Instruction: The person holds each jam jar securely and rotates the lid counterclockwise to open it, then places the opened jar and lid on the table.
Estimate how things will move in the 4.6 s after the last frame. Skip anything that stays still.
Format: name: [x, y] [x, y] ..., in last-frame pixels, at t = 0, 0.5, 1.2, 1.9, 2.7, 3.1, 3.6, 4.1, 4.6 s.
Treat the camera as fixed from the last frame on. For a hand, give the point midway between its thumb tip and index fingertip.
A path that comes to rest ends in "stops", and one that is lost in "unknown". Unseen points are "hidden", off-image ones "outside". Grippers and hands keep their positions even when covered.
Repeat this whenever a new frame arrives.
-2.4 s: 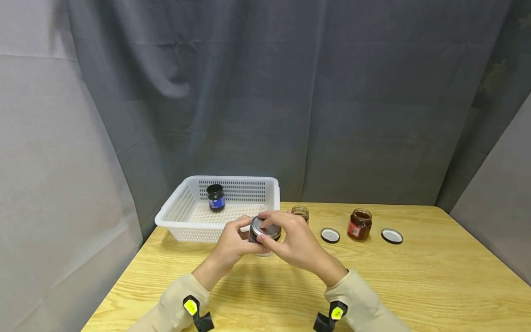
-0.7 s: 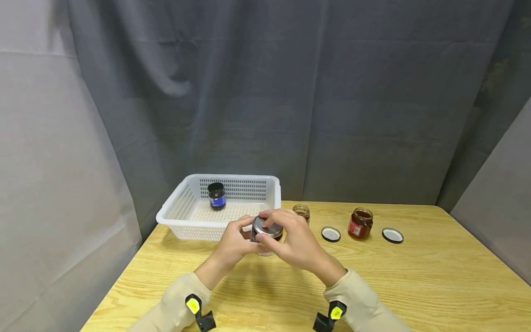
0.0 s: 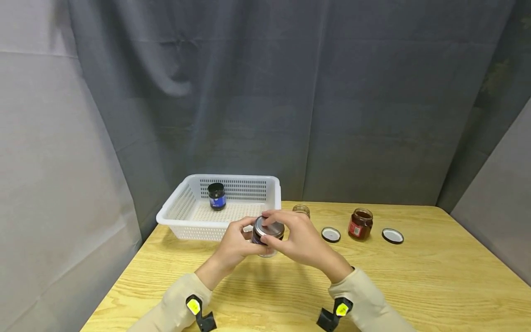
dark jam jar with white label: [265, 241] [267, 242] [269, 244] [273, 240] [277, 238] [277, 236] [284, 236] [293, 239] [302, 246]
silver jar lid: [269, 227] [271, 228] [274, 232] [282, 224] [302, 222] [304, 222] [316, 226] [328, 233] [334, 238]
left hand: [278, 232] [280, 233] [284, 238] [285, 236] [287, 234] [287, 232] [294, 233] [302, 237] [312, 243]
right hand: [270, 231] [273, 233] [276, 232] [284, 222] [310, 221] [314, 222] [327, 228] [340, 236] [344, 243]

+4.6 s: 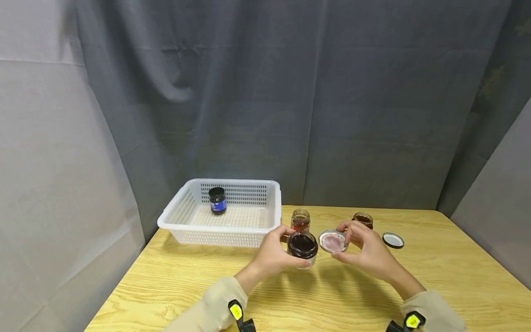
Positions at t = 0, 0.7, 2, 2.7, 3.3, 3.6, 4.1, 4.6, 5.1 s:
dark jam jar with white label: [302, 250] [301, 253] [306, 258] [309, 260] stops
silver jar lid: [334, 242] [337, 251] [336, 263] stops
left hand: [312, 247] [311, 249] [315, 255] [317, 257] [317, 257] [318, 256] [319, 252] [324, 249] [312, 222]
right hand: [344, 247] [347, 258] [345, 268] [341, 265] [337, 260] [337, 260] [337, 254] [340, 247] [332, 237]

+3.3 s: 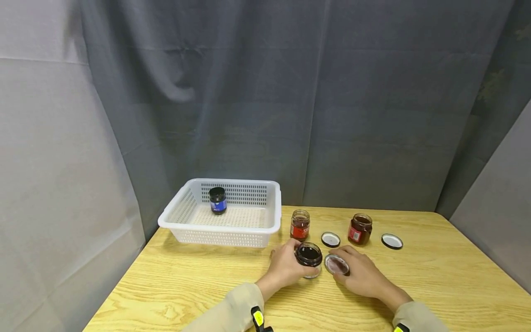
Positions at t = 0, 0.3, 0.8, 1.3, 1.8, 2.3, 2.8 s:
left hand: [317, 257] [318, 256] [319, 252] [324, 249] [312, 222] [285, 204] [250, 190]
right hand: [336, 260] [337, 260] [337, 254] [339, 247] [332, 237] [309, 230] [282, 221]

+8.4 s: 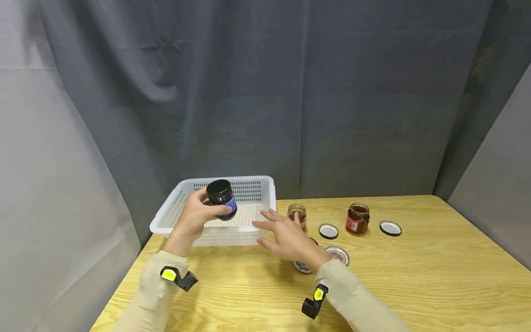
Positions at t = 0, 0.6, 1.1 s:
dark jam jar with blue label: [223, 202] [230, 204] [241, 209]
black jar lid: [219, 188] [228, 190] [239, 194]
left hand: [236, 200] [244, 202] [254, 208]

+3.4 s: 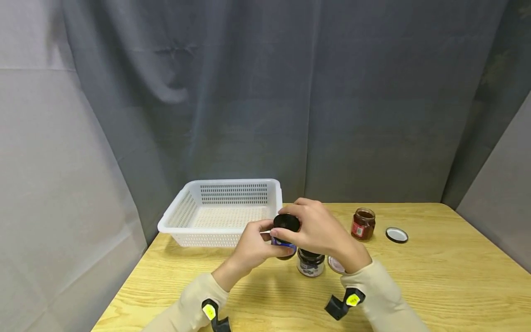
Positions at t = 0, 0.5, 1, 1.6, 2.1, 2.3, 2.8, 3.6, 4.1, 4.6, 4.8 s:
dark jam jar with blue label: [285, 240] [280, 238] [280, 237] [279, 237] [280, 240] [278, 235] [277, 230] [278, 235] stops

